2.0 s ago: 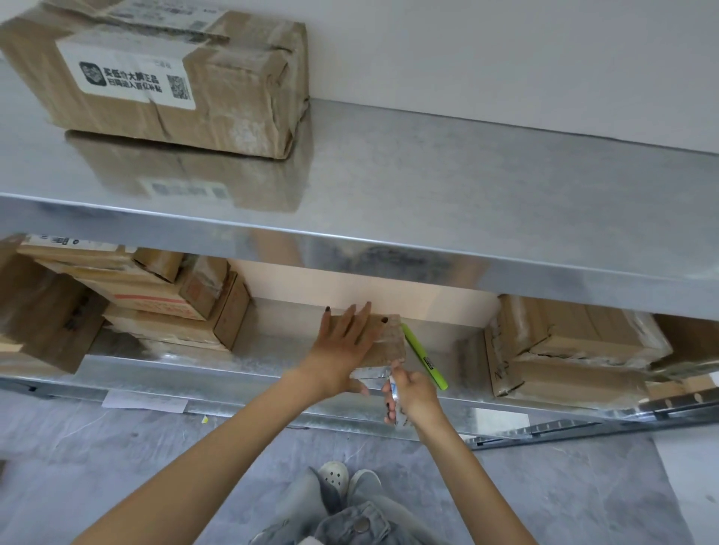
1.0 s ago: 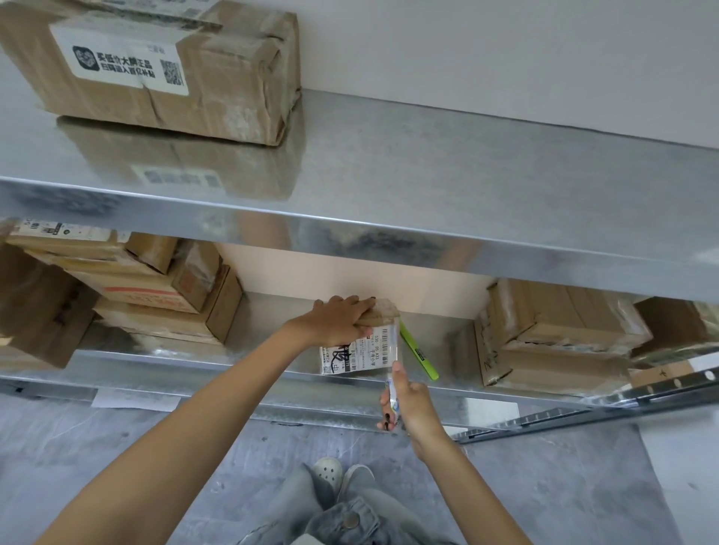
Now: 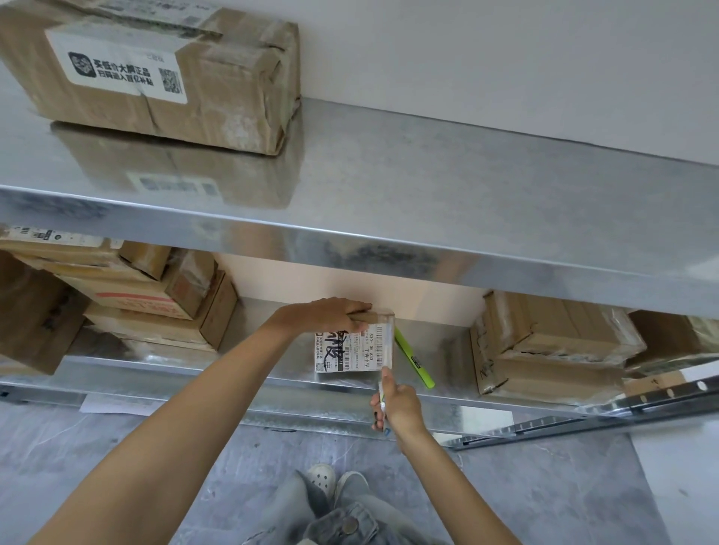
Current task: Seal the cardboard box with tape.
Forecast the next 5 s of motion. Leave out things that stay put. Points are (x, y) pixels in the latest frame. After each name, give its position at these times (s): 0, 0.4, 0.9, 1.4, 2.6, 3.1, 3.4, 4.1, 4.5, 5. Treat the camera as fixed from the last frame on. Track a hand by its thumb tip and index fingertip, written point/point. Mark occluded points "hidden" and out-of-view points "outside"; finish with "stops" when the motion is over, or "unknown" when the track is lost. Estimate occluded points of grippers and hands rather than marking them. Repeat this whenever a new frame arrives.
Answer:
left hand: (364, 327)/(370, 306) (352, 329)/(354, 332) (383, 330)/(378, 319) (361, 312)/(375, 311) (360, 322)/(365, 314) (359, 319)/(360, 321) (391, 322)/(370, 325) (377, 299)/(365, 319) (391, 297)/(377, 291) (382, 374)/(364, 373)
right hand: (385, 365)/(373, 404) (378, 365)/(370, 404) (376, 366)/(368, 405) (377, 364)/(368, 405) (383, 365)/(369, 406) (380, 355)/(372, 397) (379, 357)/(370, 397) (379, 373)/(371, 406) (373, 368)/(365, 399) (378, 374)/(358, 397)

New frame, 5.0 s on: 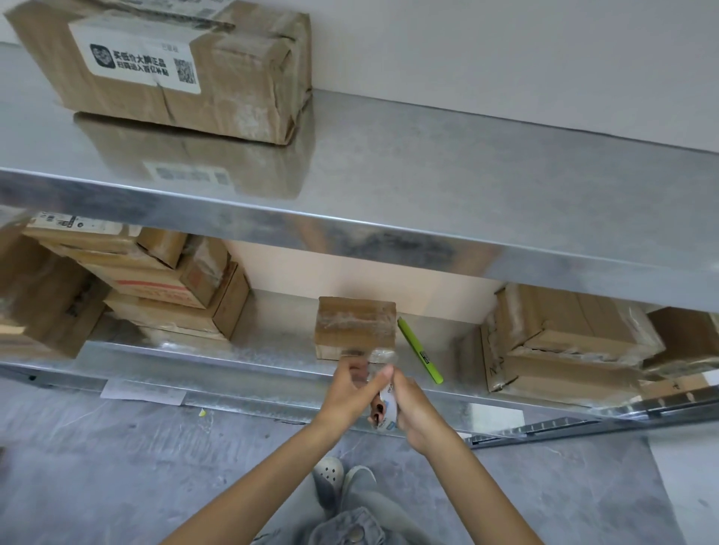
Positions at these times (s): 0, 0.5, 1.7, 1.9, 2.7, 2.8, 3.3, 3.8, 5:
green utility knife: (420, 349) (420, 349) hidden hidden (418, 337) (432, 337) (420, 345) (436, 335) (393, 328)
left hand: (390, 367)/(372, 365) (386, 368)/(389, 372) (388, 372)/(395, 364) (386, 371)/(394, 360) (386, 363)/(395, 362) (388, 363)/(395, 363) (386, 364)/(387, 368) (386, 367)/(386, 373) (385, 361)/(385, 368)
right hand: (386, 367)/(365, 389) (416, 354)/(406, 365) (387, 333)/(371, 310) (384, 335)/(380, 308) (432, 353)/(429, 350) (440, 361)/(433, 334) (411, 338)/(412, 319) (413, 338)/(411, 335) (403, 339)/(394, 331)

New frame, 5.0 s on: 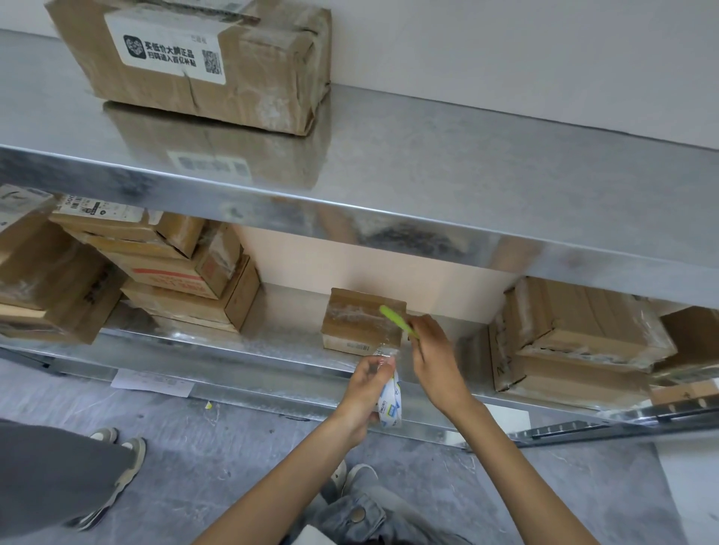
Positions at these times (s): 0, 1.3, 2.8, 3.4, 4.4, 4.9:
roll of clear tape: (389, 398) (379, 396) (380, 309) (377, 302) (415, 312) (435, 322)
green utility knife: (402, 324) (425, 328) (417, 340) stops
left hand: (392, 356)/(392, 363) (390, 359)/(392, 361) (407, 319)/(392, 285) (402, 316)/(387, 277) (405, 332)/(384, 269) (372, 351)/(363, 291)
right hand: (411, 335)/(403, 327) (439, 348)/(435, 324) (412, 294)/(406, 295) (396, 296)/(403, 287) (425, 284)/(427, 279) (418, 321)/(413, 316)

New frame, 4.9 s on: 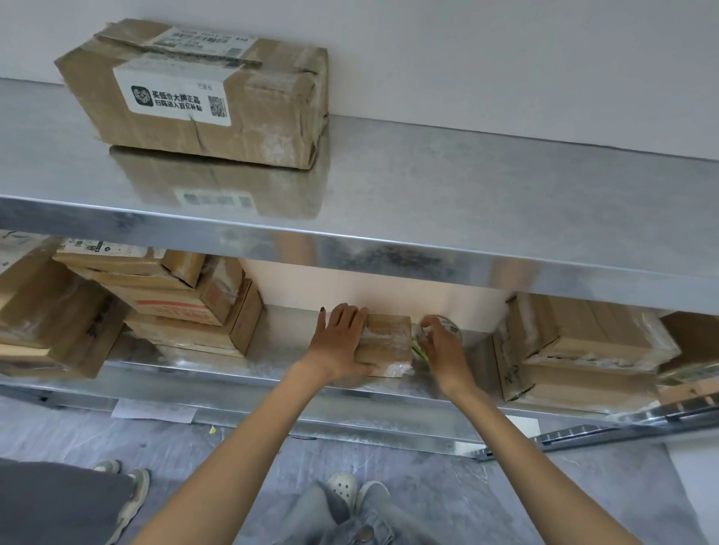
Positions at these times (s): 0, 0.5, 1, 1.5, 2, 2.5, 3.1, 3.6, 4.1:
small cardboard box with handwritten white label: (371, 346) (372, 345) (371, 348) (367, 353) (366, 352) (358, 367) (366, 348) stops
left hand: (379, 369)/(367, 308) (376, 367)/(369, 316) (382, 377)/(360, 333) (369, 382)/(361, 312) (371, 402)/(356, 336) (370, 385)/(364, 321) (354, 386)/(359, 325) (363, 379)/(372, 318) (369, 381)/(370, 315)
right hand: (423, 335)/(418, 330) (379, 389)/(393, 345) (396, 361)/(390, 315) (379, 424)/(384, 361) (370, 383)/(380, 325) (374, 428)/(385, 363) (382, 369)/(378, 312) (383, 405)/(388, 357) (367, 373)/(382, 309)

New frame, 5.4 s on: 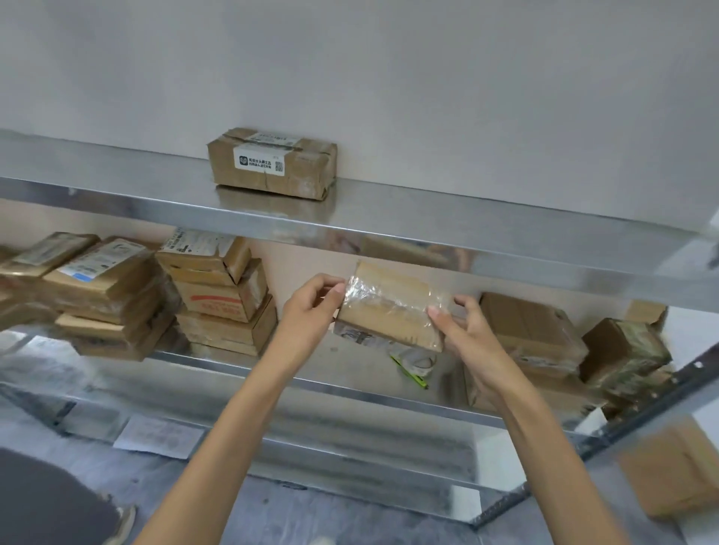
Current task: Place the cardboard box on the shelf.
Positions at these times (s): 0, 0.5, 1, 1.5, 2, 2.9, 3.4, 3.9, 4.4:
small cardboard box with handwritten white label: (390, 308) (402, 191) (389, 149) (379, 166) (372, 163) stops
plain flat cardboard box: (532, 334) (532, 334) (532, 334) (532, 334) (532, 334) (532, 334) (528, 331) (534, 328) (411, 308)
left hand: (339, 287)/(351, 286) (336, 147)/(350, 115) (329, 120)/(346, 114) (313, 153)/(326, 139) (314, 152)/(318, 133) (441, 280)/(451, 272) (488, 339)/(489, 315) (504, 340)/(499, 308) (379, 315)/(370, 292)
right hand: (430, 306)/(439, 294) (477, 164)/(438, 186) (433, 112)/(430, 132) (416, 143)/(417, 155) (413, 143)/(414, 161) (474, 245)/(457, 248) (579, 345)/(574, 335) (586, 347)/(585, 331) (460, 333)/(455, 317)

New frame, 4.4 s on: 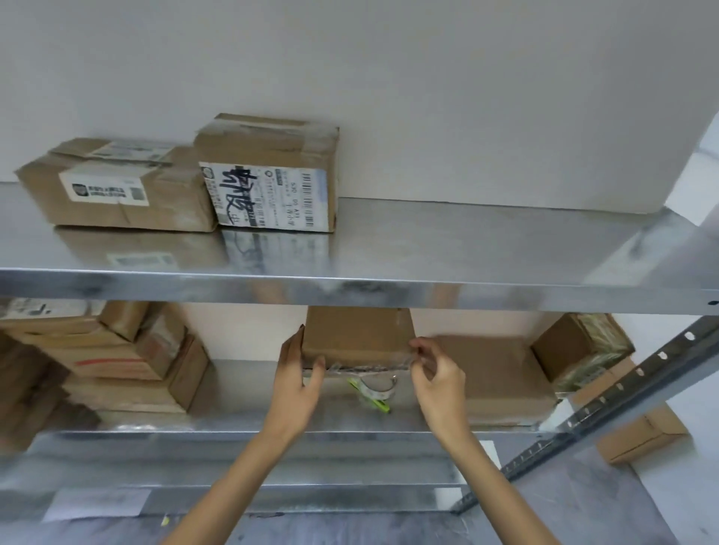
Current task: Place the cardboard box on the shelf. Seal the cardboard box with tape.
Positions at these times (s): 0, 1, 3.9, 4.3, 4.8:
roll of clear tape: (377, 383) (376, 380) (336, 449) (342, 455) (337, 462)
plain flat cardboard box: (357, 338) (296, 378) (297, 386) (297, 386) (296, 393)
left hand: (320, 354)/(307, 325) (272, 407)/(257, 375) (333, 345)/(333, 354) (330, 347)/(336, 352) (351, 388)/(336, 377)
right hand: (417, 361)/(409, 344) (382, 402)/(376, 391) (336, 411)/(321, 447) (339, 421)/(327, 458) (333, 427)/(323, 465)

